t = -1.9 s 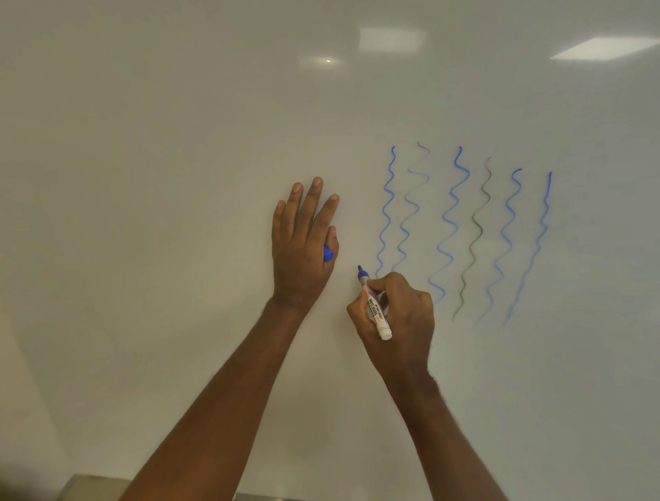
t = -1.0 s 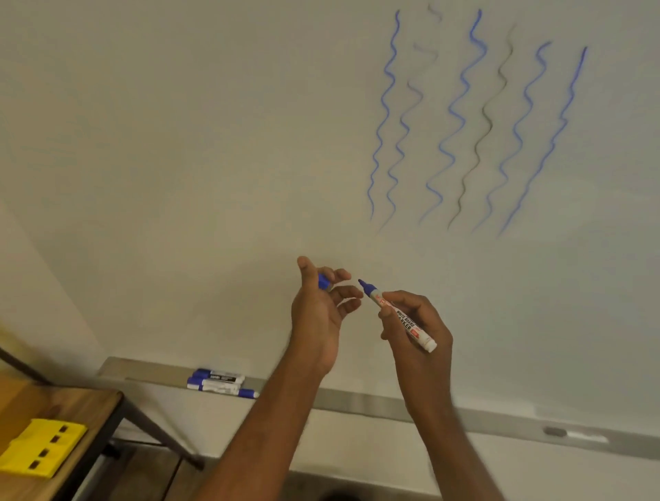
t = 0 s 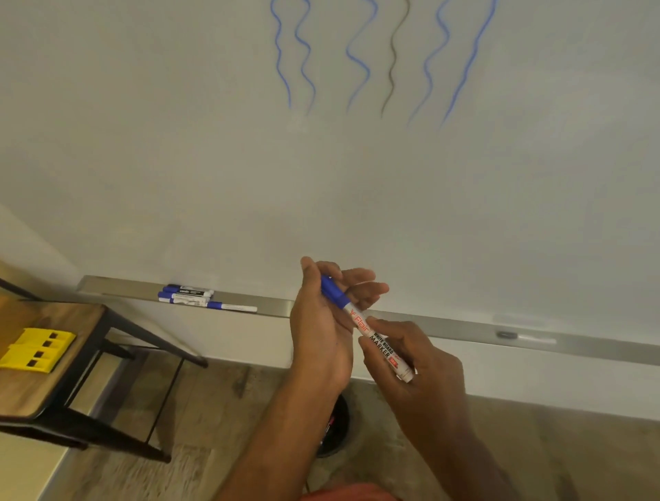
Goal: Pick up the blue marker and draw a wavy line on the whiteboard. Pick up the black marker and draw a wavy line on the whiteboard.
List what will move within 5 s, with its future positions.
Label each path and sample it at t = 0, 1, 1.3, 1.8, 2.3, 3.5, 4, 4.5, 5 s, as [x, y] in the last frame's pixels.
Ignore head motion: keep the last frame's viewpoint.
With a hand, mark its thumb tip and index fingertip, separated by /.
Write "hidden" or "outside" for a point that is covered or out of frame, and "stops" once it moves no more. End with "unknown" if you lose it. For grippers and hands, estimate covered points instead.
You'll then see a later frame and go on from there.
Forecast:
blue marker with red-printed label: [371, 333] [402, 337] [371, 352] [349, 396] [322, 407] hidden hidden hidden hidden
blue marker cap: [332, 290] [366, 315] [342, 345] [338, 392] hidden hidden hidden hidden hidden
black marker with white barrel: [527, 338] [527, 338] [527, 338] [527, 338] [527, 338] [524, 336] [517, 333] [449, 334] [406, 310]
left hand: [317, 259]/[349, 275] [349, 286]/[371, 306] [329, 332]/[346, 345] [314, 412]/[317, 423] [320, 416]/[319, 420] [439, 360]/[434, 336] [446, 354]/[435, 336] [433, 300]/[452, 314] [388, 267]/[410, 288]
right hand: [362, 343]/[364, 323] [399, 337]/[399, 331] [383, 356]/[376, 349] [354, 399]/[352, 409] [360, 424]/[356, 428] [532, 346]/[522, 334] [525, 342]/[512, 331] [446, 334]/[437, 318] [397, 309]/[397, 281]

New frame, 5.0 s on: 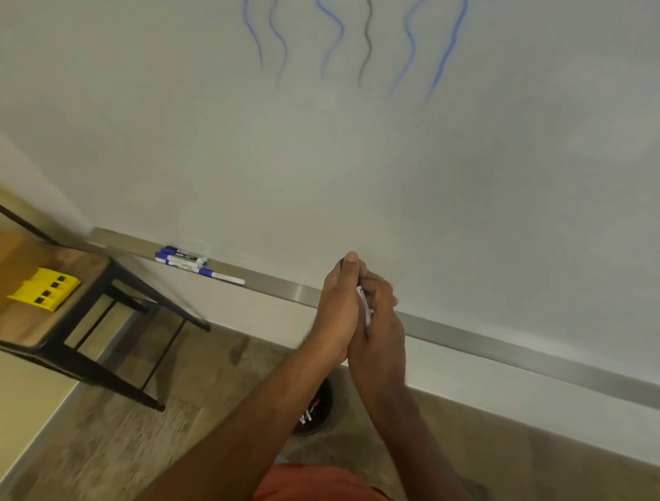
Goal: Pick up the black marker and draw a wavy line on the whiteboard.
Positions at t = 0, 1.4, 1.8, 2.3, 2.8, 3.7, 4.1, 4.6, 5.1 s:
black marker with white barrel: [363, 304] [162, 186] [145, 26] outside outside outside [223, 55] [244, 144] [277, 223]
black marker cap: hidden [170, 163] outside outside outside outside outside [181, 40] [236, 183]
left hand: [353, 255]/[371, 280] [149, 123]/[187, 156] outside outside outside outside outside [181, 17]/[185, 18] [232, 170]/[247, 181]
right hand: [353, 300]/[359, 272] [157, 193]/[145, 153] [153, 52]/[119, 8] outside outside outside [219, 53]/[215, 21] [236, 142]/[234, 121] [278, 229]/[276, 214]

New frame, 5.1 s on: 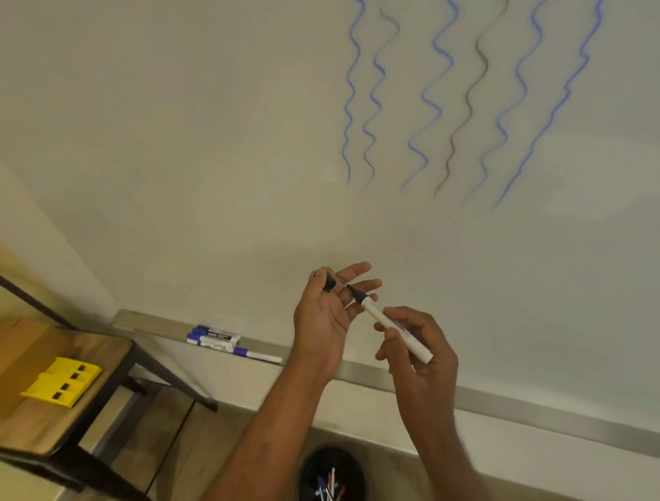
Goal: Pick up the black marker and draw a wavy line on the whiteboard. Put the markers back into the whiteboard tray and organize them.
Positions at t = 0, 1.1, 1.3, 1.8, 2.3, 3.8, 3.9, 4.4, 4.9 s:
black marker with white barrel: [392, 325] [444, 399] [447, 398] [402, 434] [385, 468] hidden hidden hidden hidden
black marker cap: [329, 282] [415, 364] [417, 364] [389, 421] [369, 461] hidden hidden hidden hidden
left hand: [329, 272]/[349, 284] [401, 344]/[424, 354] [405, 346]/[427, 356] [365, 405]/[376, 415] [360, 470]/[351, 466] [209, 352]/[206, 340] [208, 349]/[203, 334] [216, 358]/[213, 337] [218, 352]/[213, 337]
right hand: [394, 331]/[390, 317] [451, 395]/[437, 387] [452, 395]/[442, 390] [407, 438]/[406, 438] [399, 470]/[396, 482] [248, 354]/[247, 344] [250, 357]/[250, 348] [260, 364]/[258, 356] [256, 357]/[250, 347]

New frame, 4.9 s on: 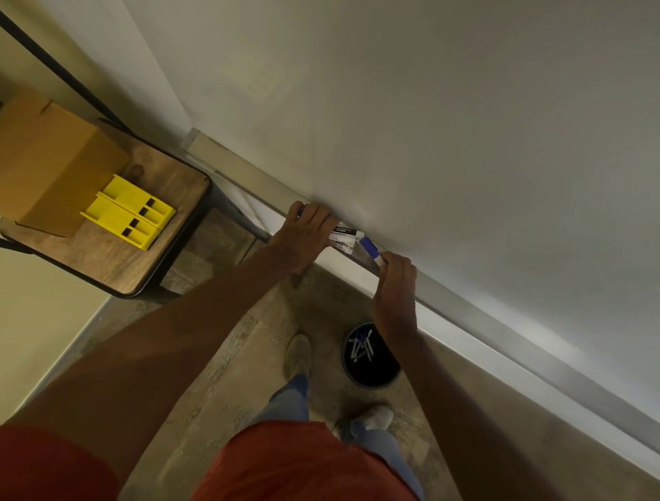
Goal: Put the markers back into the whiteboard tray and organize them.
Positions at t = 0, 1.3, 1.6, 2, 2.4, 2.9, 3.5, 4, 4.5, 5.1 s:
slim blue-capped white marker: [381, 260] [337, 239] hidden hidden hidden hidden hidden hidden hidden hidden
pair of blue markers with black labels: [332, 227] [289, 260] [289, 265] [290, 268] [332, 273] [463, 316] [494, 334] [495, 341] [498, 343] [503, 346]
bunch of blue and black markers: [338, 242] [322, 226] [324, 229] [324, 231] [387, 267] [528, 352] [552, 374] [553, 374] [557, 374] [578, 385]
left hand: [331, 245]/[326, 222] [290, 268]/[284, 260] [290, 278]/[283, 266] [293, 281]/[284, 269] [324, 282]/[326, 269] [439, 327]/[463, 319] [486, 342]/[498, 326] [498, 353]/[493, 327] [498, 353]/[493, 327] [487, 346]/[484, 313]
right hand: [386, 277]/[381, 261] [319, 245]/[332, 221] [318, 248]/[330, 229] [318, 244]/[327, 223] [390, 280]/[394, 264] [539, 373]/[537, 354] [559, 389]/[557, 369] [551, 386]/[557, 361] [555, 391]/[562, 369] [539, 371]/[526, 346]

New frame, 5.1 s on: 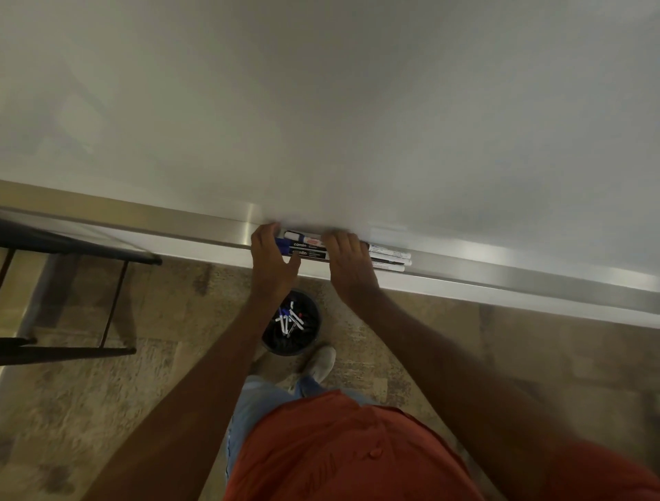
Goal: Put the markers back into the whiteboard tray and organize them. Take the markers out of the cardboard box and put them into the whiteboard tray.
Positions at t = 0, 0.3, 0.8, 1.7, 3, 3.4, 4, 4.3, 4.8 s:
left hand: [297, 258]/[279, 228] [295, 260]/[285, 231] [295, 258]/[298, 237] [298, 258]/[301, 236] outside outside outside outside outside
right hand: [340, 259]/[329, 242] [352, 267]/[337, 246] [404, 268]/[402, 250] [401, 268]/[394, 249] outside outside outside outside outside

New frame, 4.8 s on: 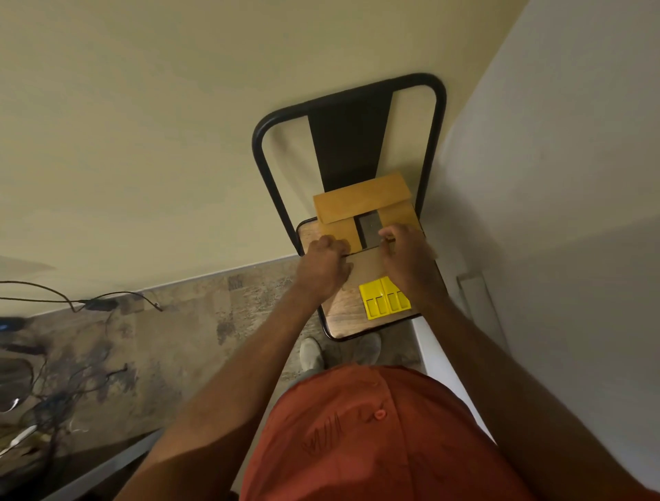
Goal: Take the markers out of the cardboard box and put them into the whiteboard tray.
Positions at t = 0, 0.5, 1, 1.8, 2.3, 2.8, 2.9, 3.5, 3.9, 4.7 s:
left hand: [348, 268]/[346, 254] [350, 275]/[330, 229] [352, 263]/[328, 216] [328, 235]/[329, 194] [321, 238]/[320, 194] [324, 234]/[316, 186] [323, 234]/[316, 186] [318, 234]/[317, 187] stops
right hand: [384, 241]/[383, 234] [358, 246]/[357, 233] [351, 238]/[338, 230] [362, 249]/[358, 236] [377, 248]/[377, 240] [389, 238]/[392, 220] [390, 235]/[398, 210] [415, 226]/[433, 199] [398, 224]/[401, 203] [336, 225]/[350, 232]

